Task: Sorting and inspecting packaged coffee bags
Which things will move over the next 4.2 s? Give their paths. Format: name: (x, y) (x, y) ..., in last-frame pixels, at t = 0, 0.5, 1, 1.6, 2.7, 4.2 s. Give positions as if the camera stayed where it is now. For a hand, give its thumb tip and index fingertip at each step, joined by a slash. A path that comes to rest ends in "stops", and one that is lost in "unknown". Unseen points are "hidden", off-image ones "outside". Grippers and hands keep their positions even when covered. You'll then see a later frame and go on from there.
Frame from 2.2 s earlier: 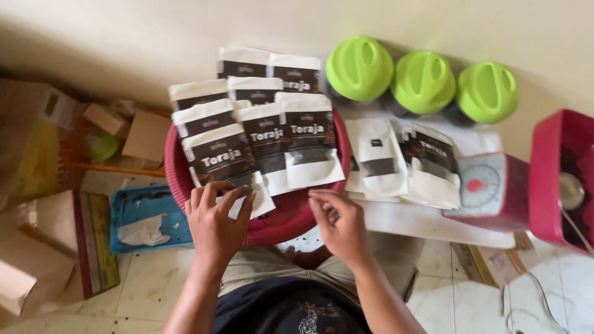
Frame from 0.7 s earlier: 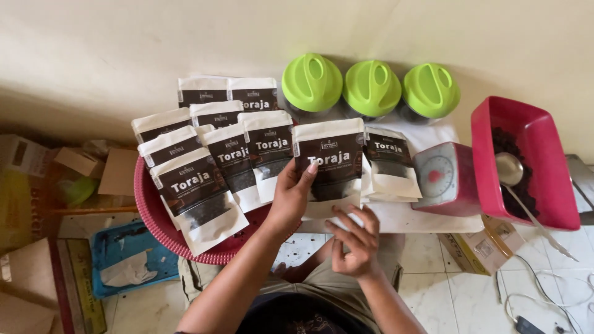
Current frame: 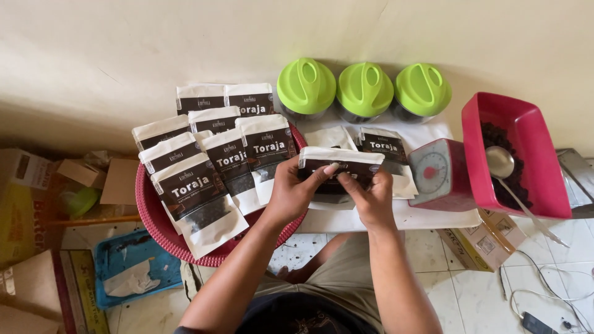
brown and white Toraja coffee bag: (340, 173) (334, 163) (333, 147) (340, 164) (315, 168) (239, 177)
left hand: (339, 164)/(335, 166) (329, 163)/(318, 169) (339, 155)/(328, 164) (321, 168)/(318, 172) (305, 176)/(303, 172) (239, 227)/(220, 197)
right hand: (332, 169)/(336, 173) (332, 168)/(335, 178) (344, 155)/(343, 168) (327, 163)/(331, 159) (331, 179)/(333, 195) (371, 196)/(367, 190)

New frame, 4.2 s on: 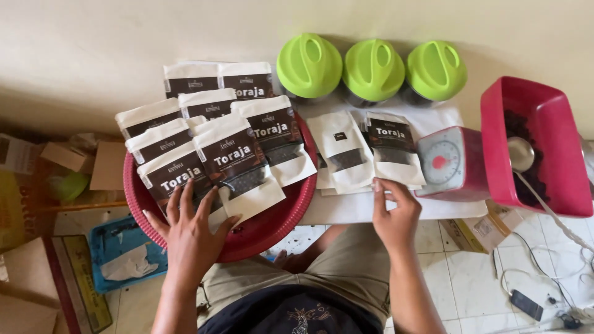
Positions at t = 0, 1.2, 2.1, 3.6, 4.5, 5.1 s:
brown and white Toraja coffee bag: (394, 150) (336, 169) (344, 160) stops
left hand: (238, 220)/(216, 188) (327, 153)/(333, 143) (350, 150)/(341, 152) (357, 146)/(348, 145) (358, 155)/(344, 148) (350, 150)/(338, 149)
right hand: (379, 187)/(375, 180) (344, 226)/(327, 225) (361, 142)/(360, 156) (356, 145)/(353, 156) (352, 145)/(347, 153) (346, 149)/(345, 150)

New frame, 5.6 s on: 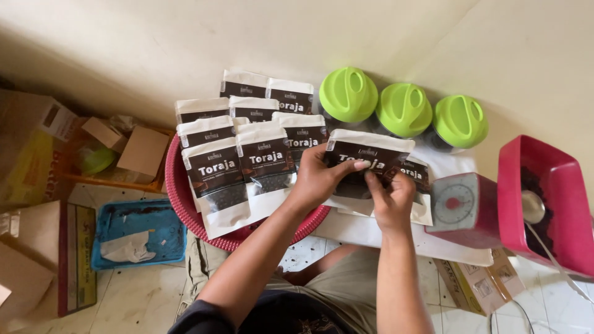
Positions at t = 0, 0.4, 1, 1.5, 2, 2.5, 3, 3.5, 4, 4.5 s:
brown and white Toraja coffee bag: (364, 170) (366, 164) (358, 169) (369, 178) (350, 181) (355, 173) (308, 151) stops
brown and white Toraja coffee bag: (416, 187) (416, 187) (416, 187) (416, 187) (416, 187) (416, 187) (416, 187) (416, 187) (412, 188) (445, 190)
left hand: (373, 165)/(360, 162) (366, 167)/(353, 174) (356, 166)/(354, 166) (357, 188)/(351, 180) (366, 185)/(358, 181) (346, 188)/(322, 154) (255, 174)/(250, 164) (330, 204)/(330, 201) (343, 208)/(343, 210) (364, 217)/(363, 215)
right hand: (363, 166)/(365, 178) (368, 169)/(367, 181) (375, 183)/(371, 193) (383, 191)/(376, 208) (364, 194)/(357, 204) (358, 206)/(358, 204) (375, 197)/(375, 197) (413, 217)/(423, 205) (408, 221)/(421, 216) (436, 233)/(452, 228)

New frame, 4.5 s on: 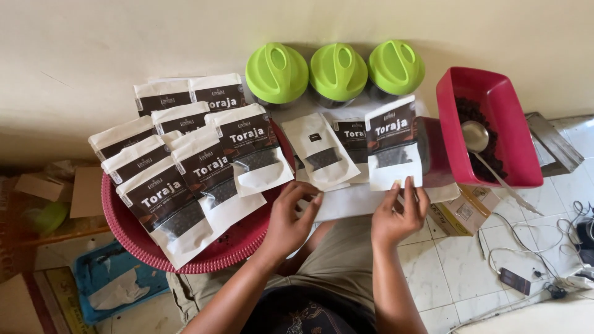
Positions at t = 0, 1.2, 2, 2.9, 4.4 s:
brown and white Toraja coffee bag: (394, 144) (337, 155) (332, 154) (337, 152) (325, 147)
left hand: (321, 197)/(320, 196) (338, 148)/(331, 149) (335, 152)/(321, 153) (318, 149)/(300, 155) (328, 148)/(320, 147)
right hand: (398, 186)/(410, 178) (332, 153)/(340, 161) (350, 153)/(355, 172) (328, 157)/(336, 147) (342, 148)/(345, 158)

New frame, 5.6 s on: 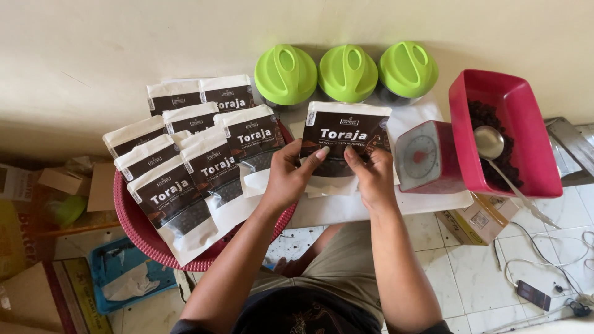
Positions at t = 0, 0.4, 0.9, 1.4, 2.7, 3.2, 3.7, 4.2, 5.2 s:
brown and white Toraja coffee bag: (342, 147) (337, 149) (340, 146) (335, 143) (337, 152) (325, 155) (314, 126) (178, 211) (194, 204)
left hand: (325, 154)/(322, 158) (329, 156)/(325, 162) (326, 168)/(322, 168) (333, 164)/(327, 157) (326, 156)/(325, 162) (309, 162)/(309, 167) (155, 187)/(141, 172) (166, 209)/(160, 205) (239, 185)/(238, 181)
right hand: (344, 142)/(342, 150) (337, 145)/(338, 156) (349, 144)/(347, 158) (333, 155)/(338, 157) (348, 153)/(354, 169) (324, 162)/(329, 171) (329, 170)/(330, 167) (273, 197)/(275, 189) (382, 193)/(391, 181)

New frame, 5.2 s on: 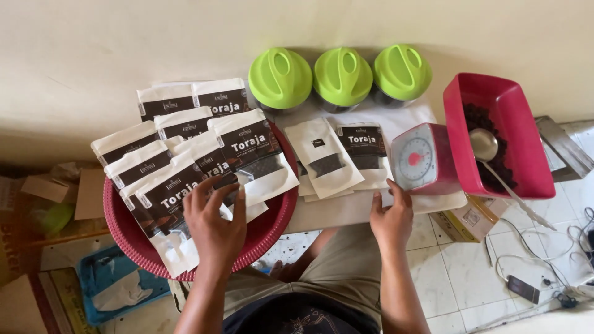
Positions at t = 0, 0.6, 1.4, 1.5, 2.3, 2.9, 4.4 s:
brown and white Toraja coffee bag: (366, 156) (373, 152) (384, 161) (355, 159) (356, 174) (360, 174) (354, 176)
left hand: (238, 191)/(236, 186) (297, 200)/(294, 198) (374, 174)/(344, 142) (373, 160)/(356, 149) (355, 165)/(350, 166) (354, 170)/(338, 174) (342, 168)/(337, 172)
right hand: (379, 195)/(389, 183) (386, 187)/(392, 180) (389, 207)/(401, 199) (372, 202)/(382, 195) (362, 165)/(360, 168) (363, 157)/(367, 160) (347, 169)/(350, 165)

